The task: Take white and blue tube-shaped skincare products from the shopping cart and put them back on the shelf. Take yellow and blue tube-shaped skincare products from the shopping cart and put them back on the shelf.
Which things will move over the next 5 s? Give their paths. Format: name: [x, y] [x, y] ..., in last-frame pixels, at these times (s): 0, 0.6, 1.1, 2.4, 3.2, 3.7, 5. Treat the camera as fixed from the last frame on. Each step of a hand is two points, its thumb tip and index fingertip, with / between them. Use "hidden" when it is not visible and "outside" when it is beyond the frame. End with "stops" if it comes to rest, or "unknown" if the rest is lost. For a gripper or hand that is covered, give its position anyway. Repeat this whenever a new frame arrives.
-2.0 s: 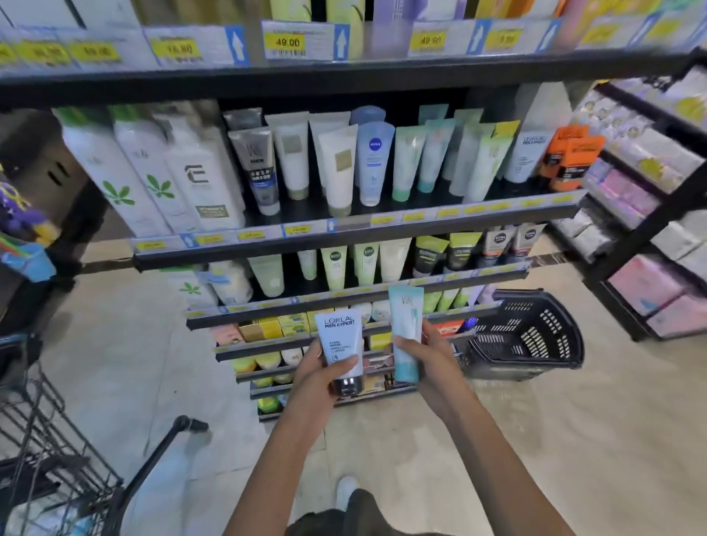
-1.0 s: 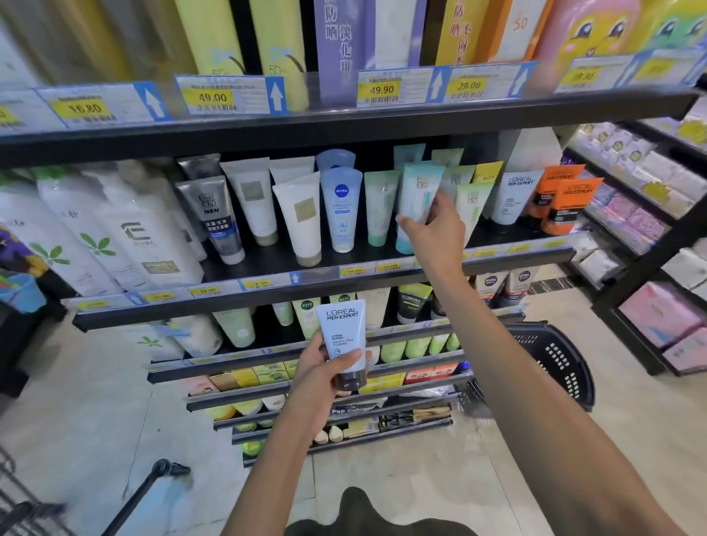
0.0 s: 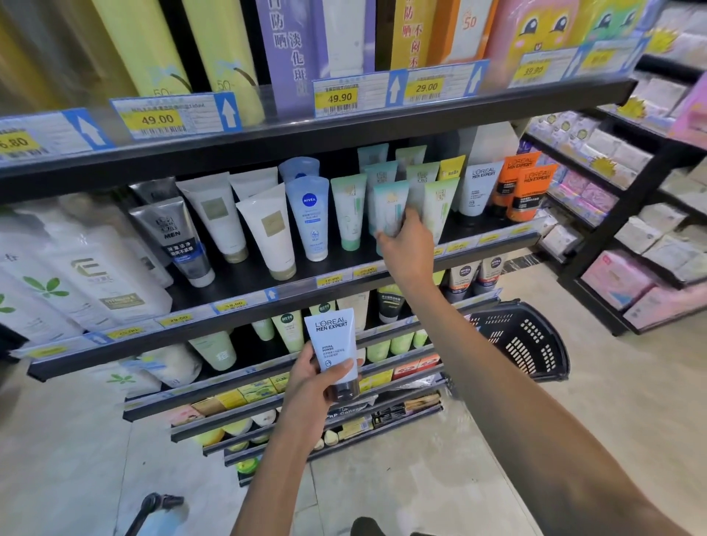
white L'Oreal Men Expert tube: [335, 354] [335, 362] [333, 356] [512, 207] [497, 197] [492, 201] hidden
left hand: [353, 370]/[336, 336] [352, 381]/[337, 346] [352, 375]/[334, 338] [535, 229]/[508, 203] [508, 216]/[484, 192] [501, 220]/[477, 200] outside
right hand: [379, 233]/[395, 221] [382, 231]/[395, 222] [381, 233]/[394, 223] [531, 234]/[527, 221] [534, 237]/[529, 223] [533, 239]/[530, 228] outside

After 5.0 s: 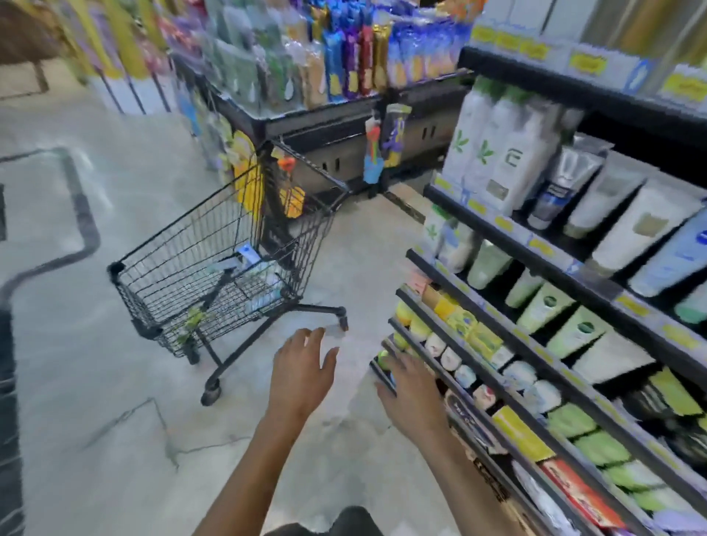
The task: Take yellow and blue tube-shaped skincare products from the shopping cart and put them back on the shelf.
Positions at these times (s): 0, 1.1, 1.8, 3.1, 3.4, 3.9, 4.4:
yellow tube with green cap: [191, 324] [191, 324] [191, 324] [202, 291] [196, 244] [219, 205] [288, 240]
light blue tube with teal cap: [265, 297] [265, 297] [265, 297] [241, 274] [235, 231] [260, 201] [323, 261]
left hand: [333, 348]/[321, 331] [208, 243]/[197, 245] [199, 272]/[192, 276] [209, 289]/[198, 291] [203, 244]/[196, 240] [216, 204]/[219, 195] [282, 239]/[290, 238]
right hand: [377, 376]/[384, 356] [246, 246]/[247, 242] [237, 257]/[239, 256] [233, 275]/[241, 271] [223, 232]/[230, 228] [246, 197]/[255, 193] [308, 253]/[319, 252]

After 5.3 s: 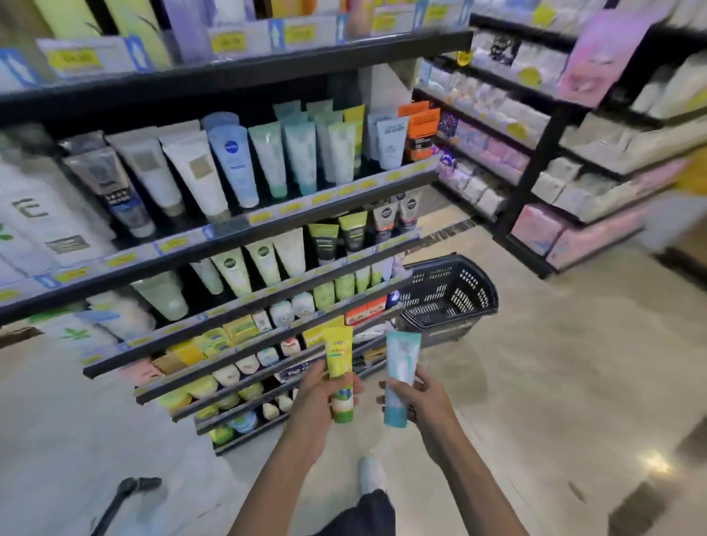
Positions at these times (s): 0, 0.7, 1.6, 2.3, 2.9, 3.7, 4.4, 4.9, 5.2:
yellow tube with green cap: [340, 372] [385, 247] [374, 126] [372, 126] [371, 140] [371, 142] stops
light blue tube with teal cap: [400, 377] [430, 229] [429, 168] [433, 178] [440, 186] [441, 196] [377, 188] [321, 158] [304, 140]
left hand: [354, 382]/[349, 365] [400, 256]/[390, 245] [386, 140]/[372, 130] [383, 137]/[362, 132] [383, 152]/[365, 149] [384, 158]/[368, 158] [296, 217]/[279, 207] [289, 218]/[276, 213] [289, 217]/[275, 211]
right hand: [388, 383]/[394, 368] [421, 237]/[420, 229] [417, 175]/[413, 170] [420, 186]/[416, 180] [427, 197]/[424, 188] [427, 207]/[423, 199] [366, 201]/[366, 191] [310, 170]/[321, 158] [295, 151]/[305, 137]

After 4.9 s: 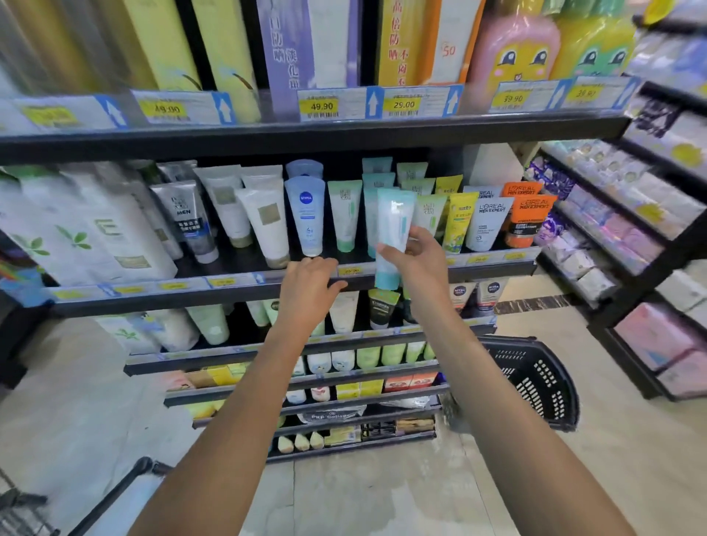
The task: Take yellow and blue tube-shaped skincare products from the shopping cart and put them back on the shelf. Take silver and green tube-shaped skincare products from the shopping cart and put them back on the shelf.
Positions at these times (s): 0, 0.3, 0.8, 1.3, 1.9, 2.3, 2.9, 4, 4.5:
light blue tube with teal cap: [392, 238] [379, 211] [378, 215] [379, 226] [380, 226] [379, 227] [379, 227] hidden hidden
left hand: [345, 282]/[333, 272] [345, 281]/[332, 269] [343, 283]/[331, 270] [343, 283]/[331, 268] [342, 283]/[330, 269] [322, 298]/[312, 269] outside/[149, 533] outside outside
right hand: [377, 244]/[394, 232] [367, 219]/[383, 205] [369, 224]/[387, 210] [368, 239]/[385, 227] [367, 243]/[384, 231] [368, 287]/[375, 269] [243, 480]/[235, 451] outside outside

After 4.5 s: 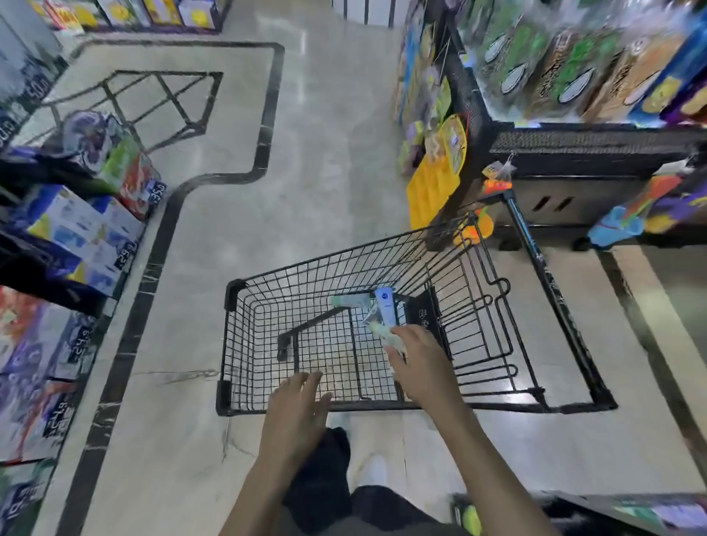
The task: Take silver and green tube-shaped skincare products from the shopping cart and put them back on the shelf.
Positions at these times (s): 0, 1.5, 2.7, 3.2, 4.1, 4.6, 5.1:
silver men's face wash tube: [372, 314] [374, 313] [361, 311] [369, 288] [417, 439] outside outside
pale green tube with dark round logo: [388, 336] [384, 330] [385, 334] [409, 296] outside outside hidden
left hand: [328, 400]/[319, 379] [372, 311]/[367, 310] [355, 311]/[362, 313] [372, 275]/[370, 284] [415, 466]/[431, 443] outside outside
right hand: [389, 346]/[392, 330] [386, 325]/[375, 334] [382, 340]/[384, 335] [406, 296]/[402, 293] outside outside unknown

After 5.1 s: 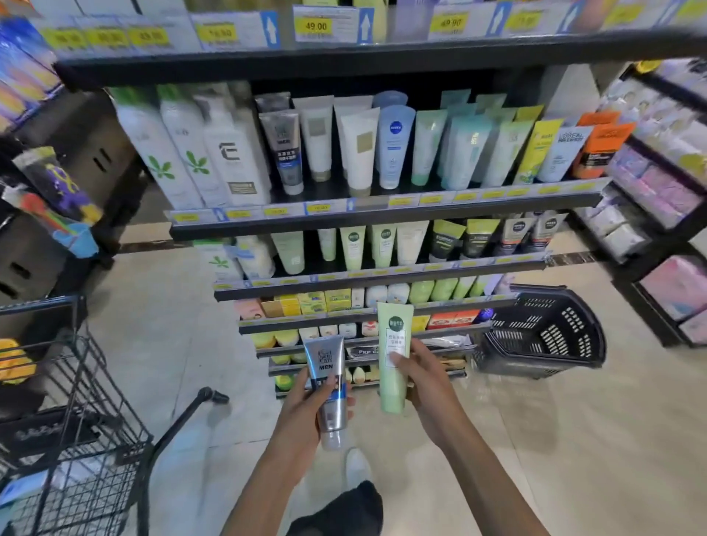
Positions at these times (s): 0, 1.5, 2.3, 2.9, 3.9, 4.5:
silver men's face wash tube: [328, 390] [279, 351] [278, 351] [284, 347] [290, 312] [288, 180]
pale green tube with dark round logo: [393, 356] [323, 251] [328, 252] [329, 251] [328, 245] [328, 245]
left hand: [335, 385]/[331, 366] [301, 357]/[272, 332] [299, 355]/[270, 330] [305, 352]/[276, 325] [305, 323]/[286, 293] [313, 195]/[285, 168]
right hand: [391, 358]/[390, 338] [313, 257]/[325, 248] [322, 257]/[332, 253] [322, 261]/[332, 260] [336, 239]/[335, 226] [350, 199]/[355, 200]

